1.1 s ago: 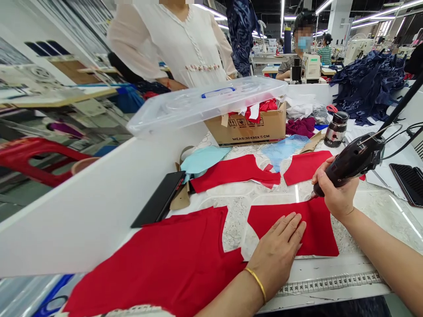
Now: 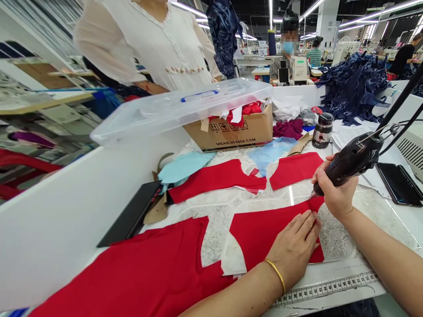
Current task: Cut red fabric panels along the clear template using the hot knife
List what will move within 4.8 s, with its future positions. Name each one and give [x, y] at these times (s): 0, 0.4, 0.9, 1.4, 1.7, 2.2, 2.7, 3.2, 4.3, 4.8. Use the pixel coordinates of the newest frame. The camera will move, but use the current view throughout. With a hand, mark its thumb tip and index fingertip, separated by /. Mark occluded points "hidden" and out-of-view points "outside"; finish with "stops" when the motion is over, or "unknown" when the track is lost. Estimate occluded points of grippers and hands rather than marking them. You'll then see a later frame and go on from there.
black hot knife: [350, 160] [363, 158] [371, 156] [369, 153] [379, 152] [364, 147] [339, 175] stops
red fabric panel: [272, 235] [272, 235] [272, 235] [272, 235] [272, 235] [285, 233] [254, 289] [187, 279] [146, 292] [126, 288]
left hand: [317, 239]/[320, 222] [317, 240]/[320, 222] [316, 239]/[320, 223] [315, 239]/[320, 223] [309, 234]/[316, 217] [256, 217]/[258, 215] [235, 249]/[225, 254] [151, 251]/[155, 251] [73, 310]/[108, 283] [266, 198]/[273, 191]
right hand: [315, 168]/[322, 166] [327, 164]/[338, 155] [332, 161]/[345, 155] [335, 158]/[345, 155] [341, 157]/[353, 150] [338, 154]/[357, 146] [295, 224]/[279, 234] [258, 203]/[259, 210] [239, 293]/[229, 304] [291, 240]/[281, 238]

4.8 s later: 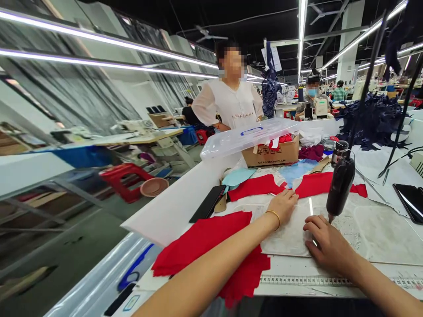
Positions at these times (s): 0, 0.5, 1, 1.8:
red fabric panel: [319, 184] [319, 184] [325, 185] [303, 217]
left hand: [291, 205]/[297, 200] [297, 199]/[296, 193] [298, 206]/[299, 211] [303, 263]/[303, 229]
right hand: [311, 238]/[303, 234] [314, 240]/[310, 238] [317, 233]/[313, 235] [352, 229]/[346, 227]

